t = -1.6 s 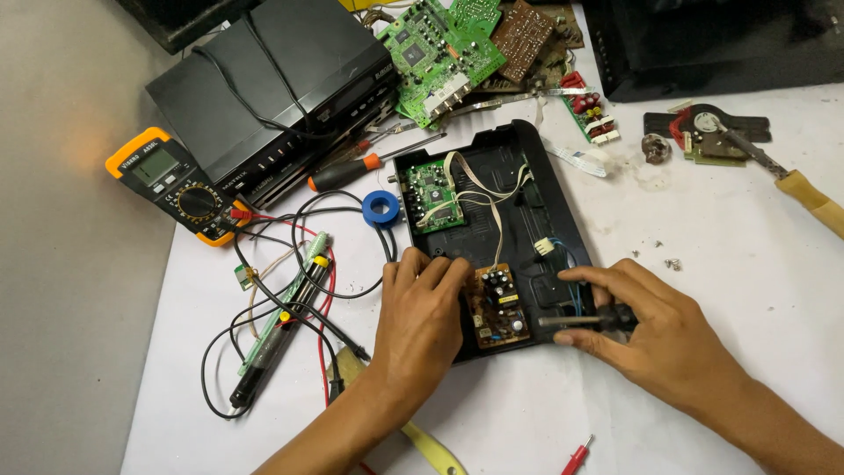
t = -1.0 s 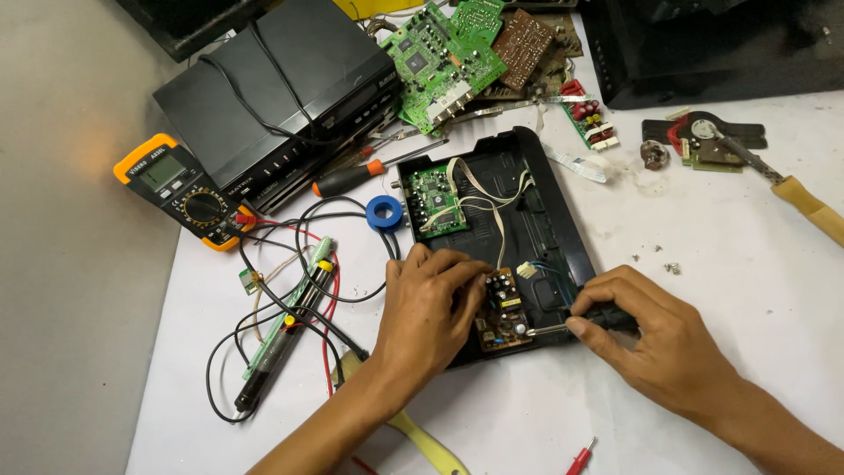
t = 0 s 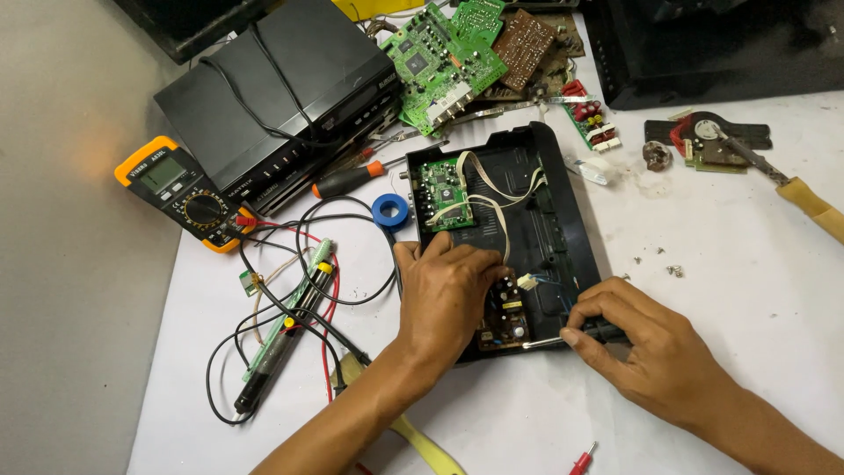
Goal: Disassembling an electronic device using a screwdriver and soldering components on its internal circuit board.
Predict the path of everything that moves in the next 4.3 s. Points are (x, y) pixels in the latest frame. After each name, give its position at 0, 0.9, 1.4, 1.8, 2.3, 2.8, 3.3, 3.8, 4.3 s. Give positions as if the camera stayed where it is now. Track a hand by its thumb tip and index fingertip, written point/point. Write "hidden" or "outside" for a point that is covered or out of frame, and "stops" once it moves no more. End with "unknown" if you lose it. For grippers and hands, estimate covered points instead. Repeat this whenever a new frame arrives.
black-handled screwdriver: (583, 336) (583, 338) (580, 336) (581, 334) (583, 335) (597, 314) (558, 241) (548, 247) (543, 251)
left hand: (508, 262)/(496, 271) (482, 203)/(473, 203) (469, 202)/(471, 209) (441, 213)/(466, 194) (474, 202)/(473, 169) (504, 321)/(484, 278) (509, 319)/(487, 278) (508, 318)/(487, 278) (507, 317)/(479, 275)
right hand: (569, 336)/(573, 330) (566, 338)/(570, 331) (567, 337)/(568, 330) (569, 334)/(568, 328) (571, 335)/(571, 329) (580, 326)/(599, 291) (545, 255)/(548, 222) (532, 259)/(534, 234) (529, 259)/(532, 237)

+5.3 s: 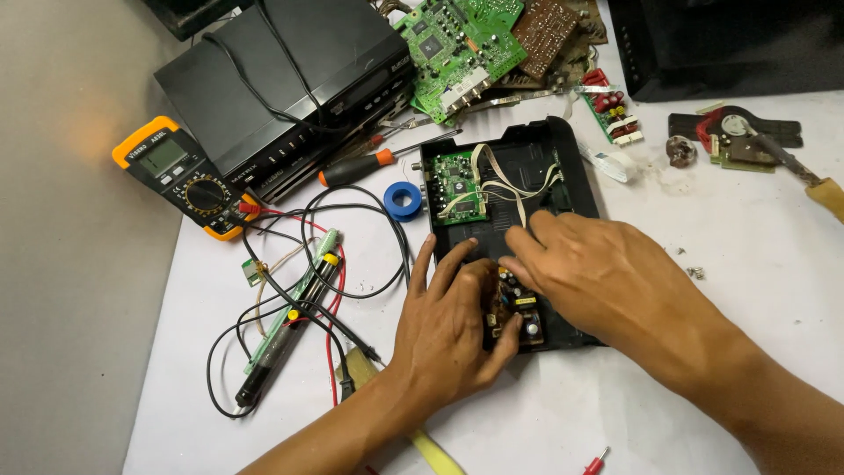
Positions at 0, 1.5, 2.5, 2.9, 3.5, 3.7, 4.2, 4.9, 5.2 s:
black-handled screwdriver: hidden hidden hidden hidden hidden hidden (580, 249) (563, 251) (556, 251)
left hand: (518, 317)/(490, 277) (519, 318)/(493, 275) (521, 319)/(498, 274) (487, 300)/(485, 275) (480, 305)/(487, 271) stops
right hand: (510, 259)/(537, 258) (508, 263)/(543, 243) (512, 287)/(525, 235) (514, 259)/(556, 226) (526, 284)/(529, 248) (533, 273)/(536, 257) (574, 266)/(563, 240) (539, 264)/(543, 266) (537, 260)/(551, 273)

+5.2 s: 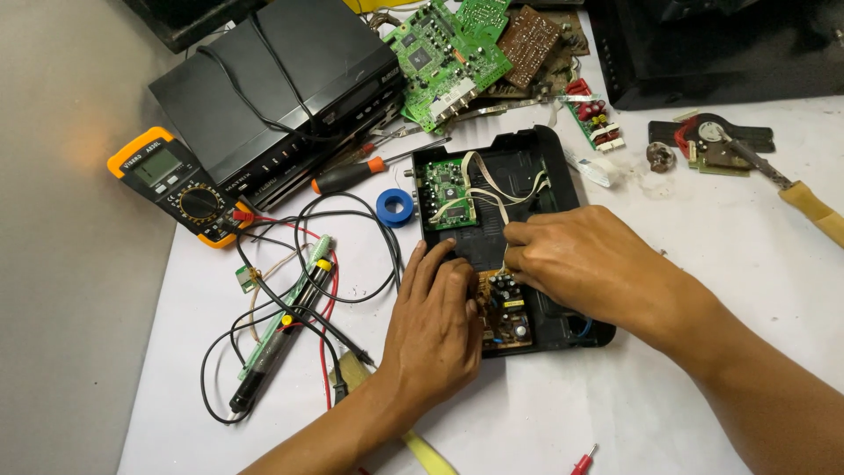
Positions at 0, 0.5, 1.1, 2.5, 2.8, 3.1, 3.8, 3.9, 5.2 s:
black-handled screwdriver: (542, 253) (533, 254) (719, 297) (475, 250) (464, 256) hidden hidden hidden hidden
brown power circuit board with green underside: (504, 310) (503, 310) (503, 309) (494, 315) (495, 318) (486, 335) (487, 337) (489, 337) (494, 328)
left hand: (466, 305)/(472, 279) (467, 302)/(471, 279) (465, 305)/(471, 282) (465, 299)/(409, 269) (462, 303)/(441, 251) (465, 299)/(443, 266) (463, 296)/(437, 252) (464, 296)/(439, 253) (471, 291)/(464, 278)
right hand: (525, 263)/(539, 275) (530, 265)/(522, 249) (671, 258)/(670, 268) (441, 249)/(458, 242) (435, 247)/(458, 242) (436, 253)/(477, 270) (454, 291)/(464, 284) (488, 293)/(462, 294) (480, 287)/(475, 264)

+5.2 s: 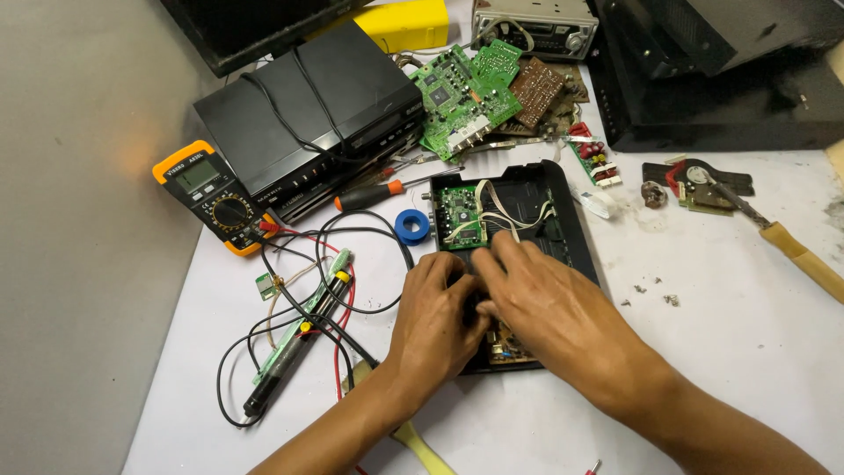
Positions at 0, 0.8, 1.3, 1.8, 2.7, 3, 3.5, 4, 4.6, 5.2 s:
black-handled screwdriver: hidden hidden hidden hidden (569, 251) (577, 252) (506, 295) (585, 311) (681, 296) (667, 318)
left hand: (484, 306)/(478, 292) (489, 305)/(485, 287) (483, 298)/(476, 289) (484, 293)/(482, 284) (489, 292)/(473, 291) (496, 285)/(489, 278) (487, 298)/(487, 282) (514, 313)/(520, 306) (497, 373)/(499, 299) (502, 376)/(488, 290)
right hand: (493, 302)/(490, 279) (474, 313)/(489, 275) (496, 280)/(500, 255) (512, 282)/(492, 284) (557, 272)/(565, 242) (551, 275)/(568, 244) (492, 310)/(473, 275) (557, 318)/(557, 288) (667, 300)/(667, 293) (661, 332)/(651, 297)

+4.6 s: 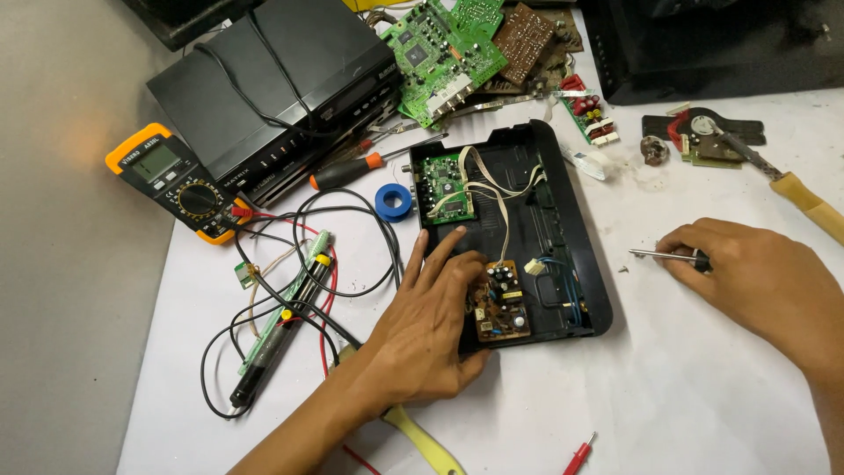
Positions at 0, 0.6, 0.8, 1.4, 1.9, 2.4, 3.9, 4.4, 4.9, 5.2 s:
black-handled screwdriver: (683, 259) (666, 286) (593, 325) (553, 313) (549, 321) hidden hidden hidden hidden hidden
left hand: (487, 352)/(484, 275) (492, 353)/(473, 265) (496, 355)/(473, 266) (498, 352)/(473, 264) (495, 353)/(473, 264) (449, 279)/(427, 258) (456, 288)/(450, 260) (490, 310)/(491, 274) (511, 338)/(514, 289) (512, 333)/(523, 305)
right hand: (669, 264)/(668, 256) (659, 301)/(648, 264) (586, 351)/(581, 310) (543, 324)/(544, 300) (540, 326)/(556, 314) (518, 336)/(546, 333) (534, 336)/(529, 303) (525, 330)/(558, 298) (545, 327)/(532, 335) (523, 334)/(547, 320)

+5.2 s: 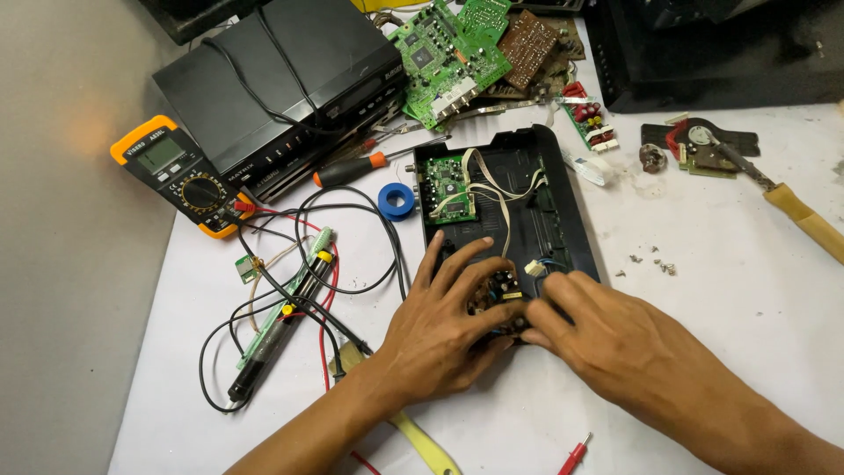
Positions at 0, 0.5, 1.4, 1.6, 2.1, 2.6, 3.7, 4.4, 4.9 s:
black-handled screwdriver: hidden hidden hidden (586, 325) (587, 393) (607, 346) (656, 313) hidden hidden
open black device case: (509, 239) (509, 239) (509, 239) (509, 239) (509, 239) (509, 239) (509, 239) (509, 242) (480, 271)
brown power circuit board with green underside: (498, 298) (503, 294) (504, 293) (504, 290) (504, 288) (504, 288) (486, 262) (401, 244) (276, 212)
left hand: (512, 334)/(524, 306) (508, 337)/(523, 321) (530, 323)/(537, 303) (536, 323)/(537, 307) (549, 352)/(550, 352) (530, 341)/(539, 321) (487, 297)/(469, 225) (351, 249)/(414, 213) (211, 226)/(294, 174)
right hand: (523, 336)/(547, 322) (542, 346)/(517, 344) (558, 332)/(535, 335) (595, 346)/(547, 316) (558, 415)/(573, 386) (591, 356)/(590, 335) (648, 331)/(650, 324) (587, 285)/(587, 237) (536, 266)/(549, 239)

